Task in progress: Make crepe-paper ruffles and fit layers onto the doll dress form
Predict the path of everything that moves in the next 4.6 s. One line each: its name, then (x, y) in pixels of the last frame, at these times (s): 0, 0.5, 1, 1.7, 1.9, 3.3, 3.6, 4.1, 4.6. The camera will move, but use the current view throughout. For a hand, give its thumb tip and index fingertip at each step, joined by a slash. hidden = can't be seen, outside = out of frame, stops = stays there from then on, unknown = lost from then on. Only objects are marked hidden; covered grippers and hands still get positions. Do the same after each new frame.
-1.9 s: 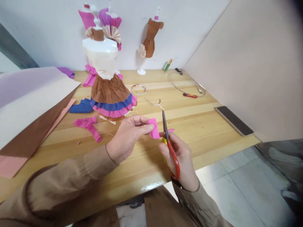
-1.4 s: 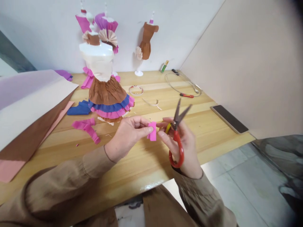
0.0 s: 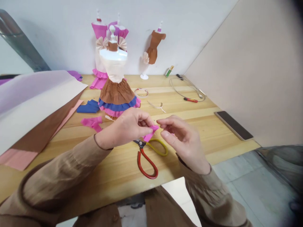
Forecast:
folded pink crepe-paper strip: (151, 132) (153, 133) (157, 124) (159, 123) (159, 122) (157, 121) (157, 122) (155, 120) (144, 125)
left hand: (156, 131)/(157, 133) (157, 133)/(157, 130) (161, 134)/(158, 131) (159, 124)/(152, 135) (160, 125)/(154, 135) (164, 125)/(159, 128) (162, 122)/(158, 122) (157, 120)/(153, 125) (138, 119)/(149, 127)
right hand: (161, 130)/(158, 125) (156, 127)/(160, 134) (164, 122)/(166, 129) (165, 121)/(167, 128) (166, 121)/(168, 128) (162, 122)/(163, 127) (164, 123)/(163, 128) (167, 123)/(162, 126) (151, 133)/(150, 134)

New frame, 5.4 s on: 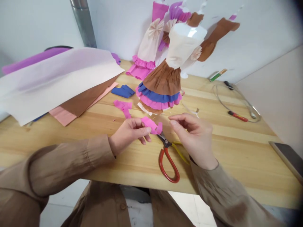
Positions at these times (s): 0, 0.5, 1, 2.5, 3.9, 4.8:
folded pink crepe-paper strip: (152, 125) (156, 133) (155, 131) (158, 130) (160, 142) (158, 143)
left hand: (155, 130)/(153, 133) (153, 134)/(150, 139) (151, 127)/(150, 128) (152, 125)/(147, 129) (162, 138)/(164, 134) (157, 146)/(148, 150)
right hand: (172, 121)/(169, 122) (158, 135)/(163, 141) (159, 138)/(163, 142) (162, 134)/(164, 128) (161, 143)/(163, 138) (162, 144)/(163, 139)

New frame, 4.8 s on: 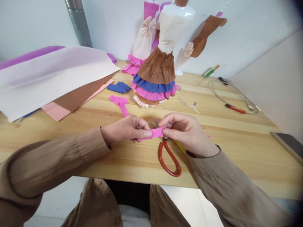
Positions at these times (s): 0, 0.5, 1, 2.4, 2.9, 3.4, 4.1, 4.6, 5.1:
folded pink crepe-paper strip: (155, 132) (151, 125) (158, 124) (159, 122) (158, 129) (153, 130) (153, 128) (151, 128) (150, 126)
left hand: (154, 136)/(145, 141) (154, 127)/(146, 135) (158, 129)/(151, 137) (155, 130)/(152, 131) (152, 129)/(151, 131) (154, 126)/(154, 116) (153, 126)/(154, 118) (159, 131)/(153, 119) (156, 123)/(151, 116)
right hand: (159, 133)/(160, 127) (165, 117)/(156, 117) (160, 127)/(159, 126) (165, 119)/(165, 121) (160, 127)/(161, 128) (155, 130)/(155, 131) (154, 128)/(152, 116) (154, 128)/(150, 116) (152, 128)/(152, 119)

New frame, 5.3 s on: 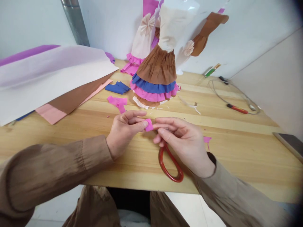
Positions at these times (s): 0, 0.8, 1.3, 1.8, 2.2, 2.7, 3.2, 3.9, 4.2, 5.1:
scissors with red and yellow handles: (166, 148) (166, 148) (166, 148) (166, 148) (166, 148) (166, 148) (166, 148) (166, 148) (166, 148) (169, 143)
folded pink crepe-paper strip: (149, 125) (152, 137) (156, 128) (152, 128) (153, 132) (154, 130) (155, 127) (153, 128) (154, 126) (145, 121)
left hand: (152, 123)/(147, 115) (158, 137)/(156, 117) (167, 142)/(159, 135) (159, 132)/(153, 143) (156, 141)/(150, 147) (157, 138)/(149, 145) (159, 135)/(155, 134) (157, 133)/(151, 135) (159, 136)/(157, 132) (149, 123)/(142, 122)
right hand: (156, 128)/(154, 121) (153, 133)/(157, 138) (162, 124)/(165, 129) (159, 126)/(161, 130) (156, 135)/(147, 125) (158, 130)/(163, 134) (159, 128)/(162, 130) (157, 131)/(156, 132) (155, 130)/(161, 135) (168, 148)/(164, 140)

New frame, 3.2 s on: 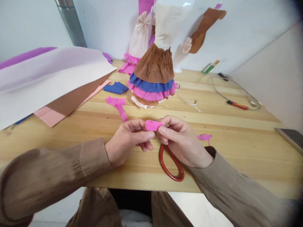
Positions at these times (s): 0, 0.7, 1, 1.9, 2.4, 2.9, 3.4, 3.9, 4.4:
scissors with red and yellow handles: (166, 148) (166, 148) (166, 148) (169, 142) (173, 142) (180, 153) (175, 152) (177, 156) (179, 157)
folded pink crepe-paper strip: (153, 126) (151, 127) (153, 126) (143, 121) (145, 123) (148, 127) (151, 128) (152, 130) (151, 131)
left hand: (158, 134)/(154, 134) (155, 132)/(150, 134) (158, 136)/(156, 131) (148, 122)/(141, 122) (151, 125)/(143, 126) (150, 122)/(146, 127) (152, 124)/(151, 131) stops
right hand: (158, 127)/(161, 130) (155, 130)/(155, 132) (154, 129)/(160, 134) (168, 148)/(164, 140) (181, 153)/(172, 140) (177, 173)/(167, 140) (175, 171)/(161, 136) (168, 176)/(158, 140) (170, 173)/(161, 141)

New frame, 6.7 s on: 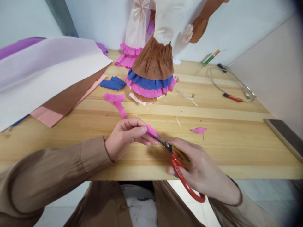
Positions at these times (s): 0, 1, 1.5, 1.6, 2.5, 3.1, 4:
folded pink crepe-paper strip: (151, 131) (151, 132) (151, 132) (151, 132) (153, 136) (152, 133) (142, 120)
left hand: (153, 128)/(151, 134) (152, 126)/(150, 134) (153, 128)/(152, 135) (153, 128)/(152, 135) (154, 132)/(154, 139) (153, 129)/(152, 135) (140, 117)/(140, 121)
right hand: (163, 163)/(166, 154) (163, 157)/(162, 145) (162, 163)/(166, 153) (162, 163)/(163, 151) (159, 163)/(159, 148) (160, 162)/(163, 145) (171, 158)/(159, 139)

